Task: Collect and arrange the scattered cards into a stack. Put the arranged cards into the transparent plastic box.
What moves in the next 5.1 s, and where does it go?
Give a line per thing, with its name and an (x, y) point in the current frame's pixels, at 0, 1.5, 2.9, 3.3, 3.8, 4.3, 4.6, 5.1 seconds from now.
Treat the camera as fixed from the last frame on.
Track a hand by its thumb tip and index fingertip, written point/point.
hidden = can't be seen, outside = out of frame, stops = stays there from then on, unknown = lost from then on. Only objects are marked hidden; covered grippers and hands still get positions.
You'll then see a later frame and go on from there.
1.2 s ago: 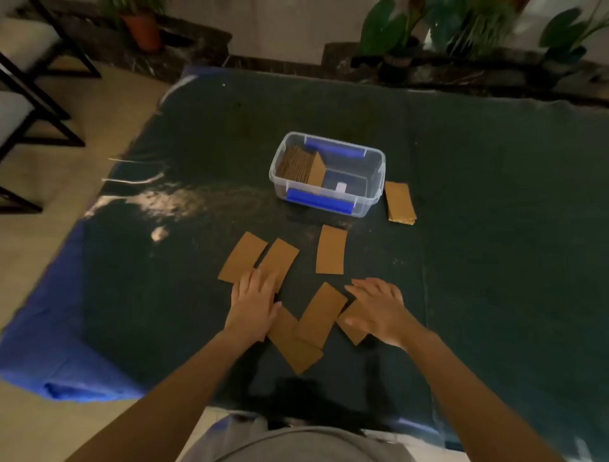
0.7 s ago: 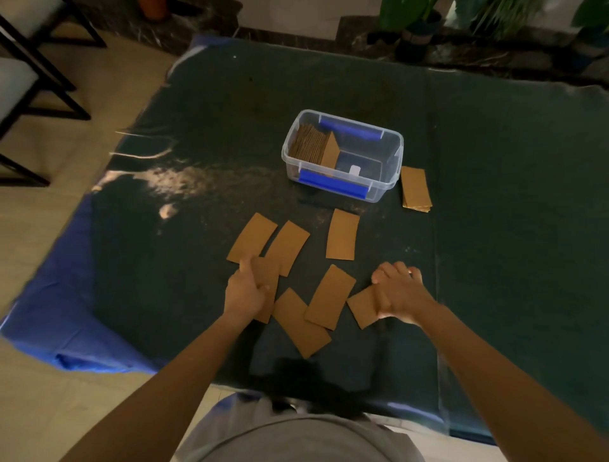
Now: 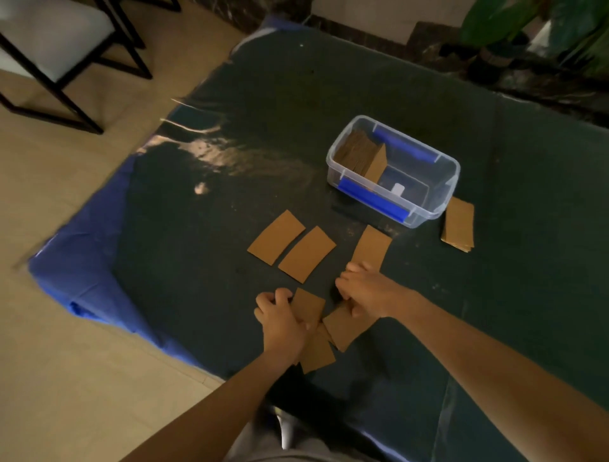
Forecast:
stack of brown cardboard cards: (459, 224) (459, 224) (458, 213) (468, 242) (397, 265) (379, 266) (379, 261) (384, 262)
left hand: (304, 322)/(289, 296) (309, 245)/(296, 231) (460, 215)/(437, 198) (460, 254)/(455, 231) (389, 278)/(410, 242) (371, 280)/(370, 232) (368, 278)/(370, 236) (376, 266)/(375, 244)
right hand: (354, 310)/(347, 295) (327, 262)/(354, 255) (465, 222)/(471, 216) (466, 254)/(485, 242) (396, 276)/(410, 241) (390, 279)/(408, 245) (398, 275)/(408, 243) (407, 270)/(412, 246)

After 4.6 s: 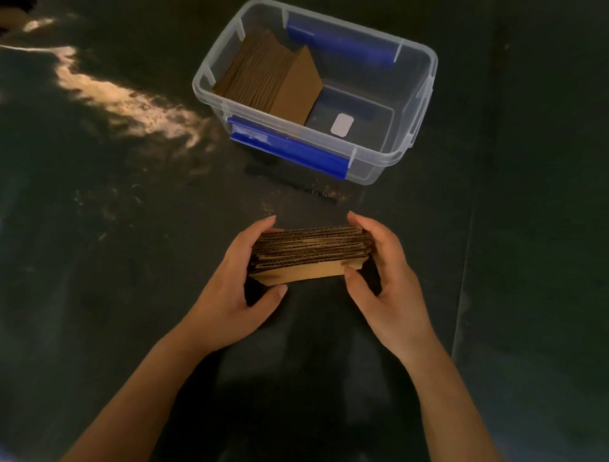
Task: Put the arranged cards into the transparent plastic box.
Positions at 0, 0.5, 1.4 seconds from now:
stack of brown cardboard cards: (309, 254) (316, 255) (376, 110)
left hand: (288, 288)/(279, 217) (292, 270)/(291, 229) (394, 129)/(364, 110)
right hand: (342, 273)/(351, 217) (353, 267)/(358, 223) (384, 103)/(382, 85)

